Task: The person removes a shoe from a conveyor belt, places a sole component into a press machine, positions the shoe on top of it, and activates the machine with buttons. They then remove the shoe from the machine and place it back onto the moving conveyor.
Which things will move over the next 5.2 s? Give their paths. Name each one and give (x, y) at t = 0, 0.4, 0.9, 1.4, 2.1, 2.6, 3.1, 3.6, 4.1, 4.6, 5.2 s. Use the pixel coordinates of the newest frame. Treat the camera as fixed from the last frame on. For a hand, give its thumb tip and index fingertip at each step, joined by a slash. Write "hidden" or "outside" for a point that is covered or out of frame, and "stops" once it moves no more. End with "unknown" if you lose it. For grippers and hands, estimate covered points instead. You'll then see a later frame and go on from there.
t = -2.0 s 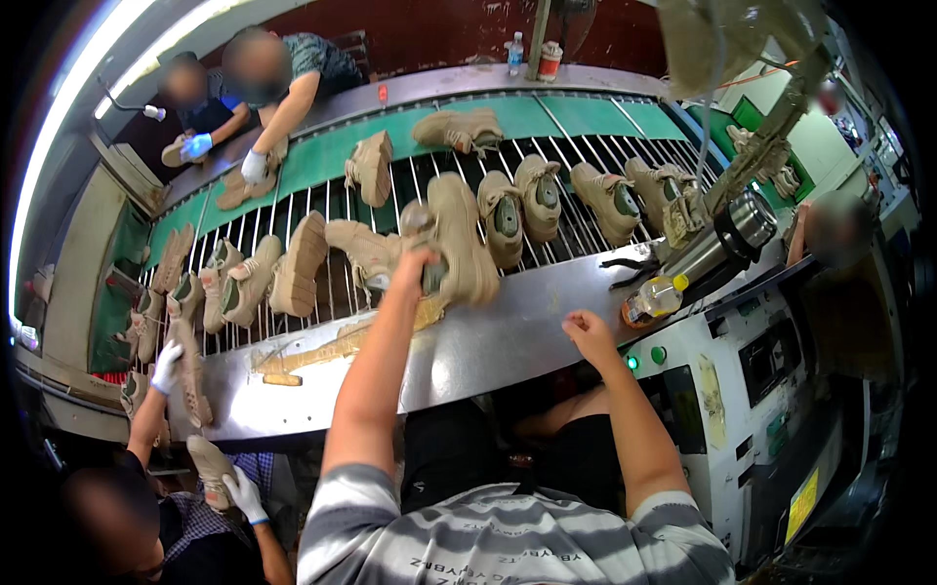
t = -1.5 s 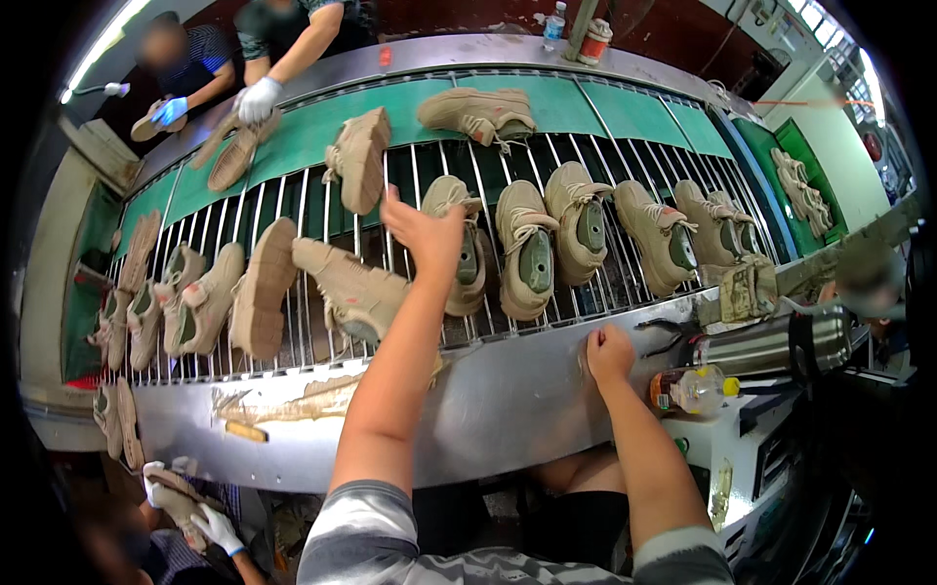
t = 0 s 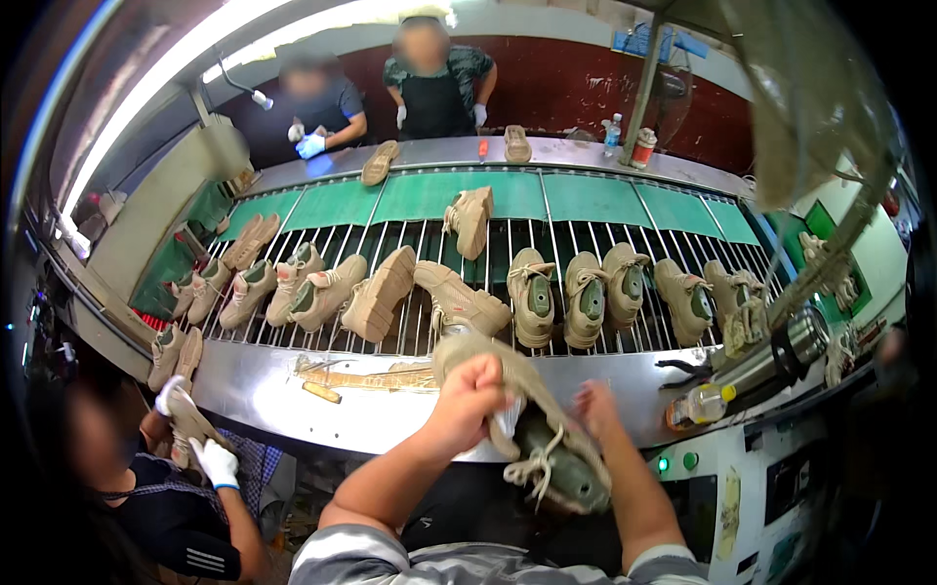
beige sneaker: (524, 417) (578, 536) (668, 566) (657, 556) (702, 555) (816, 484) (811, 479) (811, 479) hidden hidden hidden
beige sneaker: hidden hidden hidden hidden hidden hidden hidden hidden hidden (671, 517) (390, 406)
left hand: (513, 395)/(478, 387) (553, 515)/(539, 502) (600, 562)/(633, 553) (621, 523)/(635, 511) (572, 436)/(571, 437) (504, 421)/(498, 412) (593, 450)/(594, 436) (590, 462)/(597, 458) (528, 472)/(537, 466) (558, 525)/(600, 492) (384, 454)/(352, 429)
right hand: (592, 385)/(580, 390) (613, 528)/(565, 500) (695, 573)/(669, 535) (678, 557)/(651, 529) (713, 567)/(706, 538) (823, 463)/(840, 477) (754, 527)/(770, 523) unknown

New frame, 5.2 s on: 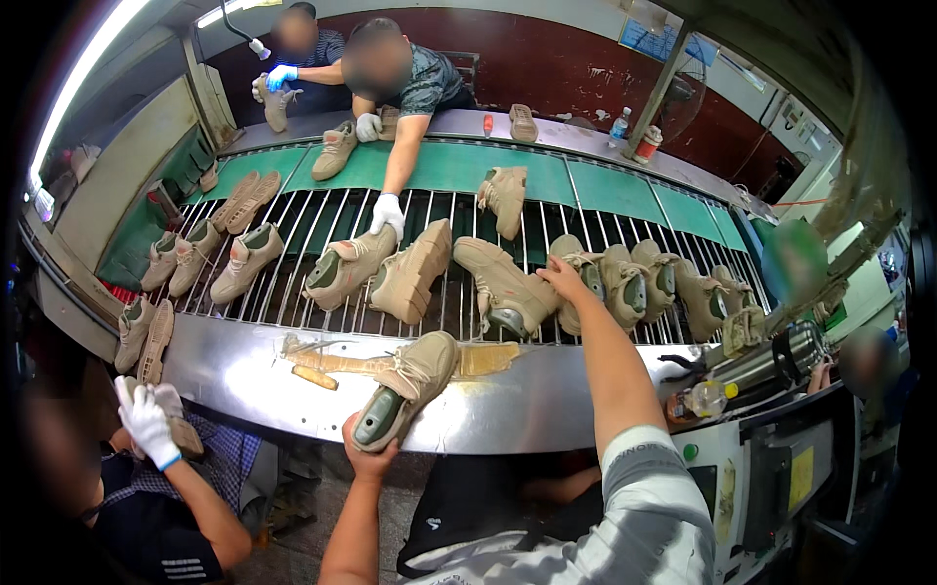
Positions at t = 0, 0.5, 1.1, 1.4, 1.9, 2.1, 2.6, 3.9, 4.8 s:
beige sneaker: (407, 389) (404, 380) (465, 321) (525, 280) (556, 296) stops
beige sneaker: (507, 287) (503, 292) (648, 371) (744, 569) outside outside outside hidden hidden
beige sneaker: (411, 272) (411, 272) (411, 272) (411, 272) (411, 272) (411, 272) (411, 272) (411, 272) (469, 324)
left hand: (395, 441)/(357, 415) (396, 433)/(357, 410) (483, 371)/(446, 343) (522, 319)/(497, 295) (535, 416)/(532, 415) (531, 408)/(528, 408) (553, 410)/(548, 407) (483, 363)/(477, 340) (474, 347)/(471, 321)
right hand: (537, 275)/(546, 263) (520, 290)/(518, 287) (660, 424)/(685, 372) outside unknown

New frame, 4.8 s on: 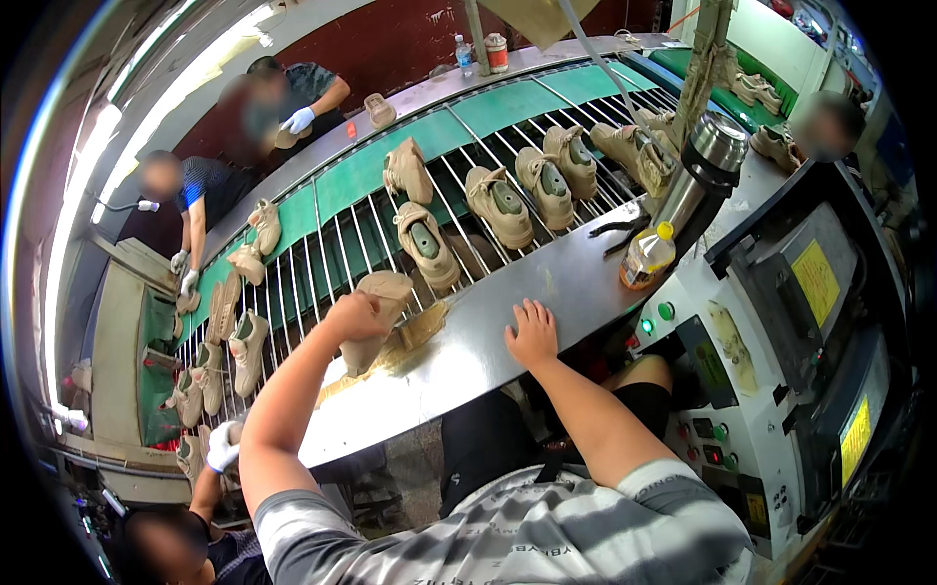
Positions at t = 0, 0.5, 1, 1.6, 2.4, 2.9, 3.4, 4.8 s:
beige sneaker: hidden hidden hidden (793, 302) (820, 273) (721, 282) (378, 363) (404, 258)
beige sneaker: (375, 317) (420, 345) (569, 300) (568, 305) (568, 305) (568, 305) (568, 305) (820, 278)
left hand: (385, 334)/(376, 314) (426, 351)/(411, 317) (581, 285)/(548, 273) (432, 359)/(433, 357) (457, 364)/(455, 363) (554, 387)/(549, 355) (401, 400)/(370, 380) (496, 330)/(484, 317)
right hand: (511, 328)/(519, 306) (557, 377)/(556, 364) (622, 401)/(621, 398) (656, 384)/(658, 381) (797, 272)/(831, 293) (703, 315)/(705, 296) (591, 324)/(608, 294) (824, 287)/(840, 277)

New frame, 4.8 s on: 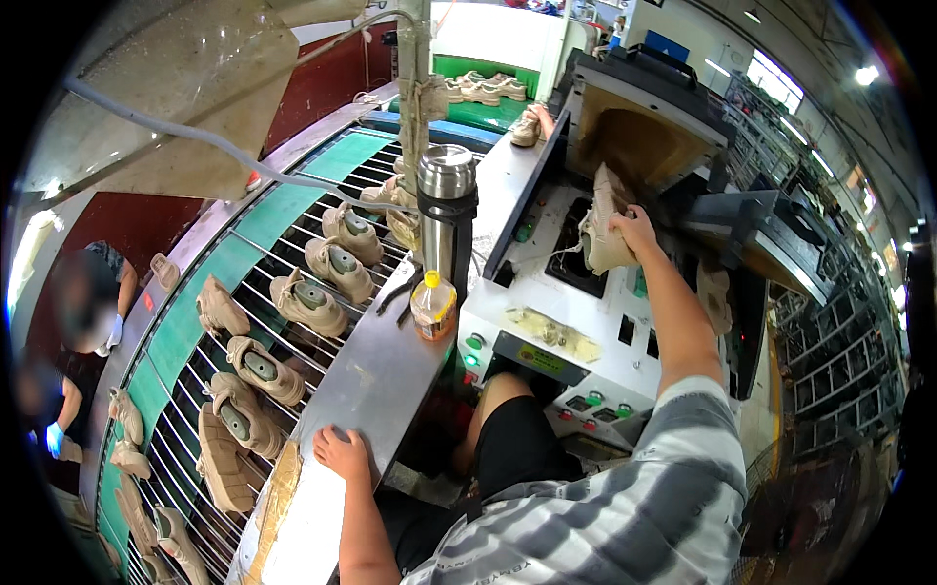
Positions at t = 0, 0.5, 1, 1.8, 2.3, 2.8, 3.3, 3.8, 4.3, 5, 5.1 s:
beige sneaker: (713, 297) (713, 297) (713, 297) (705, 292) (733, 332) (260, 521) outside (257, 563) (219, 436) (249, 422) (249, 422)
beige sneaker: (608, 221) (587, 230) (602, 224) (618, 271) stops
beige sneaker: (224, 459) (224, 459) (224, 459) (224, 459) (224, 459) (224, 459) (230, 454) (219, 469) (437, 454) (748, 308) (743, 293)
left hand: (347, 435)/(330, 429) (347, 436)/(333, 432) (359, 428)/(341, 427) (408, 447)/(414, 447) (436, 475)/(436, 464) (292, 564)/(284, 523) outside (311, 567)/(283, 575) (246, 457)/(225, 463) (341, 459)/(337, 458) (340, 460)/(336, 458)
right hand: (612, 228)/(626, 208) (579, 231)/(593, 231) (566, 250)/(591, 235) (697, 292)/(719, 285) (701, 331)/(721, 326) (358, 509)/(335, 491) (235, 465)/(258, 434) (246, 432)/(242, 443) (536, 434)/(484, 407) (748, 329)/(757, 308) (743, 303)/(753, 287)

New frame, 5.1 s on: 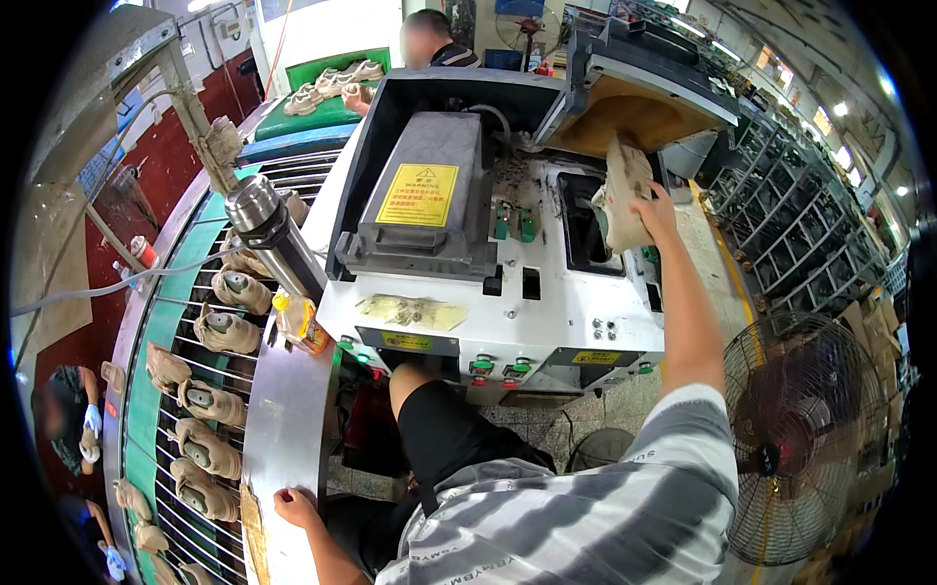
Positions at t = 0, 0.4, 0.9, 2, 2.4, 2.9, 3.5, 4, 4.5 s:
beige sneaker: (625, 195) (592, 207) (594, 203) (596, 228) stops
left hand: (291, 491)/(288, 491) (291, 494)/(290, 494) (331, 456)/(331, 454) (643, 534)/(668, 523) (650, 493)/(666, 508) (611, 548)/(621, 565) (245, 500)/(244, 501) (274, 491)/(273, 491) (285, 484)/(286, 484)
right hand: (636, 205)/(646, 183) (586, 213)/(599, 199) (595, 231)/(611, 217) (509, 341)/(518, 342) (499, 336)/(501, 332) (500, 332)/(504, 329) (506, 326)/(510, 323) (509, 323)/(514, 319) (432, 257)/(437, 231)

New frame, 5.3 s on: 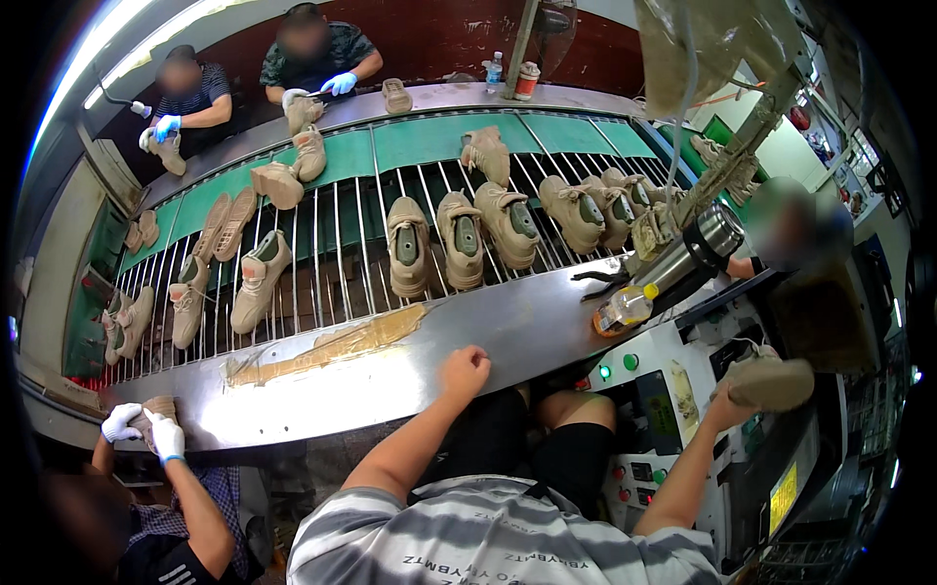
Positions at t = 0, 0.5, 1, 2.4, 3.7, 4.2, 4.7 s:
beige sneaker: (764, 383) (512, 304) (348, 307) hidden (396, 254) stops
beige sneaker: (486, 154) (486, 154) (486, 154) (472, 149) (591, 425) (774, 366) (755, 361)
left hand: (485, 361)/(484, 357) (459, 341)/(465, 312) (360, 339)/(326, 324) (495, 179)/(482, 166) (506, 346)/(543, 394) (474, 349)/(478, 349) (482, 347)/(483, 346)
right hand: (734, 378)/(760, 392) (521, 369)/(524, 333) (512, 377)/(512, 363) (533, 349)/(536, 349) (585, 482)/(643, 416) (781, 364)/(797, 369) (749, 358)/(754, 367)

